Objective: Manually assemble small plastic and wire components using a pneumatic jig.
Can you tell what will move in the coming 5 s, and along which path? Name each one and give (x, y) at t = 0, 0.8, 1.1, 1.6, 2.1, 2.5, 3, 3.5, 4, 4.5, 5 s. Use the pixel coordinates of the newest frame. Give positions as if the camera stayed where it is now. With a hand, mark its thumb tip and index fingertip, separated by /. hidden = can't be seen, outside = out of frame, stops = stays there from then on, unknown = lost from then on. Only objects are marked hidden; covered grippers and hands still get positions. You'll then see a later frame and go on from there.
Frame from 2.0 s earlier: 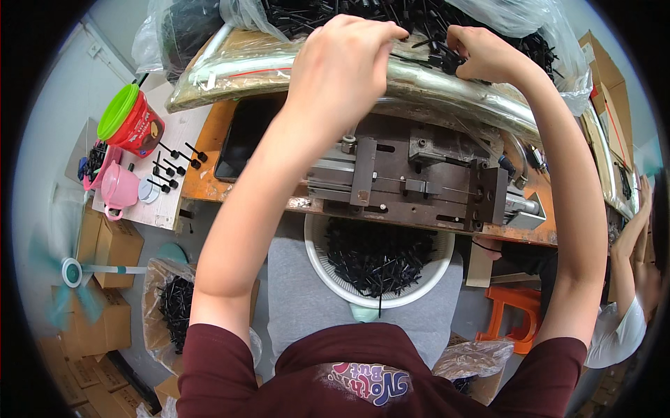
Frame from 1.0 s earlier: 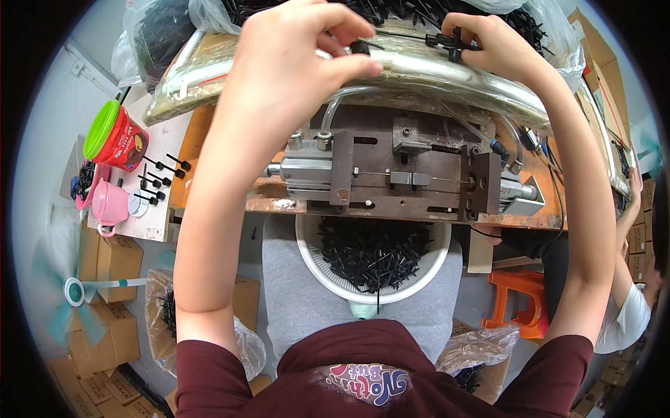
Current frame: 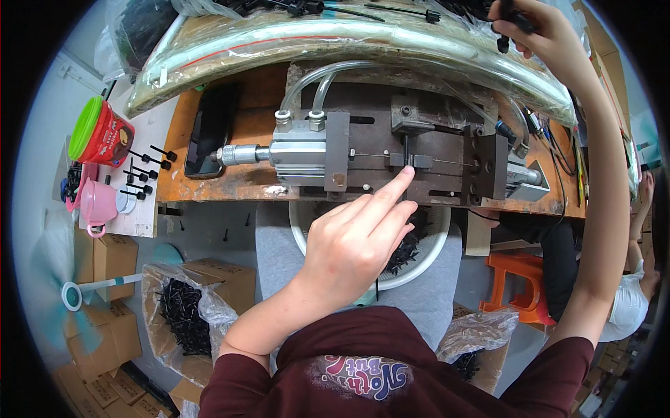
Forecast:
bunch of black plastic stems: (510, 21) (494, 184) (493, 186) (508, 195) (490, 205) (538, 194) (510, 239) (491, 210) (505, 230) (479, 175) hidden
black plastic stem with cap: hidden hidden (449, 192) (415, 150) (417, 173) hidden hidden hidden hidden hidden hidden
black plastic stem with cap: hidden hidden hidden hidden (453, 246) (422, 163) (412, 149) hidden hidden hidden hidden
black plastic stem with cap: hidden hidden hidden hidden hidden hidden hidden (426, 198) (414, 151) hidden hidden
black plastic stem with cap: hidden hidden hidden hidden hidden hidden hidden hidden hidden (438, 192) (415, 150)
left hand: (402, 229)/(403, 209) (422, 232)/(428, 206) (424, 261)/(443, 236) (411, 218)/(414, 198) (430, 261)/(461, 229) (403, 235)/(418, 215) (397, 219)/(408, 196) (417, 254)/(421, 223) (412, 221)/(414, 197) (428, 259)/(440, 228) (410, 219)/(413, 198)
right hand: (494, 30)/(498, 19) (492, 174)/(483, 168) (489, 178)/(474, 163) (513, 189)/(503, 176) (487, 204)/(471, 198) (529, 186)/(526, 165) (483, 225)/(495, 204) (470, 217)/(475, 194) (482, 222)/(497, 205) (465, 215)/(479, 190) (484, 235)/(513, 198)

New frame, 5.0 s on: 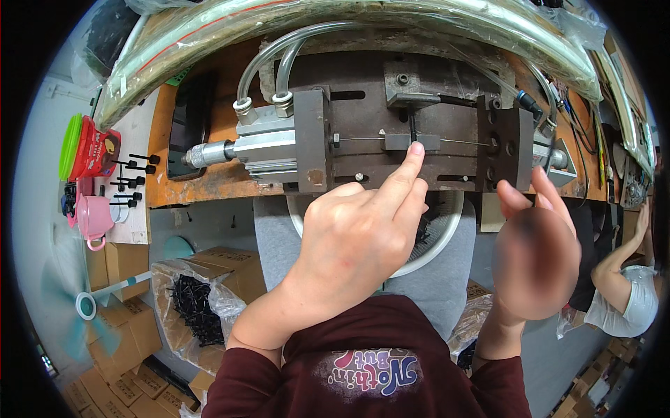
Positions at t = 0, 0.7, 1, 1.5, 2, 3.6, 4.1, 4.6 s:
black plastic stem with cap: (549, 159) (410, 127) (412, 125) hidden hidden hidden hidden hidden
black plastic stem with cap: hidden outside outside hidden (179, 131) (414, 130) (404, 122) hidden
bunch of black plastic stems: hidden hidden hidden hidden hidden outside outside (533, 73)
left hand: (413, 210)/(414, 187) (337, 57)/(339, 32) outside unknown
right hand: (502, 234)/(537, 189) (421, 212)/(415, 191) (424, 209)/(423, 192) outside unknown

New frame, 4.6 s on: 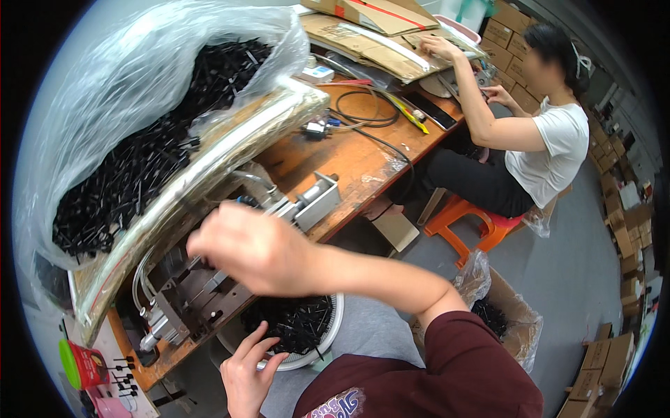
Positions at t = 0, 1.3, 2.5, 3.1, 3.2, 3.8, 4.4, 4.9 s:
bunch of black plastic stems: (195, 217) (300, 298) (300, 325) (302, 323) (302, 323) (288, 314) hidden hidden
black plastic stem with cap: hidden (234, 319) (215, 272) (215, 274) (214, 275) hidden hidden hidden
black plastic stem with cap: hidden hidden hidden hidden hidden hidden (290, 336) (267, 309)
left hand: (284, 358)/(272, 339) (261, 346)/(241, 333) (253, 310)/(239, 301) (254, 315)/(239, 305) (254, 316)/(238, 304) (298, 354)/(285, 334) (248, 317)/(235, 307) (244, 315)/(233, 304)
right hand: (217, 259)/(201, 248) (293, 308)/(277, 274) (297, 331)/(282, 294) (302, 349)/(295, 288) (302, 348)/(296, 288) (284, 360)/(268, 302) (308, 365)/(276, 323) (292, 345)/(275, 327)

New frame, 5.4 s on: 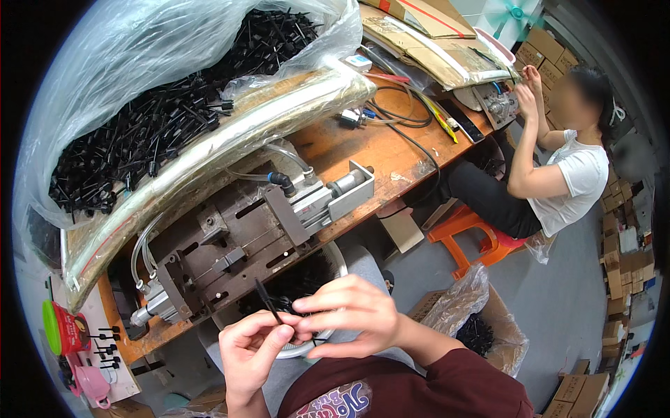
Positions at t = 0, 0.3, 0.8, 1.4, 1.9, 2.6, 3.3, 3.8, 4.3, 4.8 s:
black plastic stem with cap: (274, 309) (264, 323) (281, 347) (285, 354) (292, 346) (301, 349) (297, 337) (284, 324) (219, 267) (234, 244)
left hand: (289, 325)/(293, 317) (271, 326)/(279, 317) (282, 345)/(286, 348) (289, 360)/(293, 365) (295, 354)/(299, 358) (303, 355)/(312, 358) (290, 342)/(291, 314) (282, 359)/(268, 343) (254, 317)/(242, 299) (263, 295)/(255, 281)
right hand: (316, 342)/(311, 315) (457, 187)/(470, 168) (456, 180)/(476, 164) (455, 197)/(476, 176) (453, 199)/(472, 182) (620, 286)/(630, 236) (602, 323)/(627, 235) (394, 246)/(387, 239) (317, 266)/(311, 257) (171, 148)/(150, 131)

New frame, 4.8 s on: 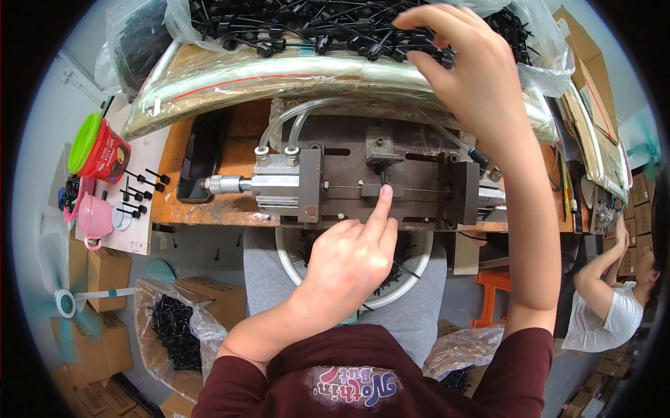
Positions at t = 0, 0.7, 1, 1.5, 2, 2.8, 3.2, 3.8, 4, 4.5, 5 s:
bunch of black plastic stems: hidden (382, 21) outside (470, 124) hidden hidden hidden hidden hidden hidden hidden
black plastic stem with cap: hidden hidden hidden hidden (481, 213) (439, 215) (382, 185) (380, 177) (382, 177) hidden hidden
bunch of black plastic stems: hidden hidden hidden hidden hidden hidden hidden (471, 37) (512, 40) (431, 230) (437, 258)
left hand: (378, 241)/(382, 225) (380, 242)/(382, 228) (377, 242)/(380, 229) (395, 278)/(381, 200) (385, 264)/(386, 239) (409, 274)/(419, 245) (380, 253)/(380, 235) (381, 243)/(380, 227) (382, 244)/(379, 230) (396, 276)/(406, 245) (374, 250)/(379, 233)
right hand: (408, 50)/(399, 18) (383, 25)/(373, 12) outside (488, 107)/(466, 103) (486, 206)/(468, 199) (430, 212)/(423, 214) (461, 66)/(456, 29) (457, 44)/(460, 41) (506, 35)/(500, 33) (412, 230)/(409, 236) (452, 261)/(448, 241)

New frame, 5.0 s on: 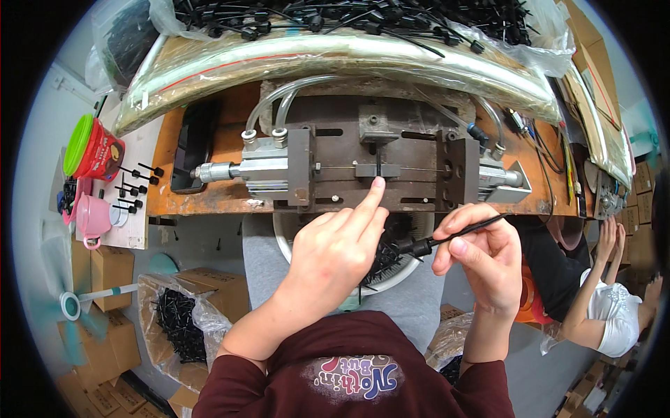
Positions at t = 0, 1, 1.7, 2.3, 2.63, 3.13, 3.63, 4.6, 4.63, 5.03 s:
black plastic stem with cap: hidden (434, 228) hidden hidden hidden hidden hidden (381, 161) (382, 160) (386, 155)
left hand: (375, 233)/(379, 214) (375, 239)/(380, 218) (432, 278)/(435, 255) (411, 266)/(392, 241) (379, 310)/(375, 271) (408, 313)/(417, 287) (419, 286)/(426, 262) (380, 227)/(384, 208) stops
right hand: (456, 244)/(451, 223) (479, 213)/(452, 200) (485, 190)/(468, 185) (450, 144)/(415, 152) (406, 141)/(378, 163) (450, 189)/(436, 182) (460, 198)/(444, 180) (463, 216)/(462, 205) (468, 204)/(468, 194) (425, 32)/(431, 15)

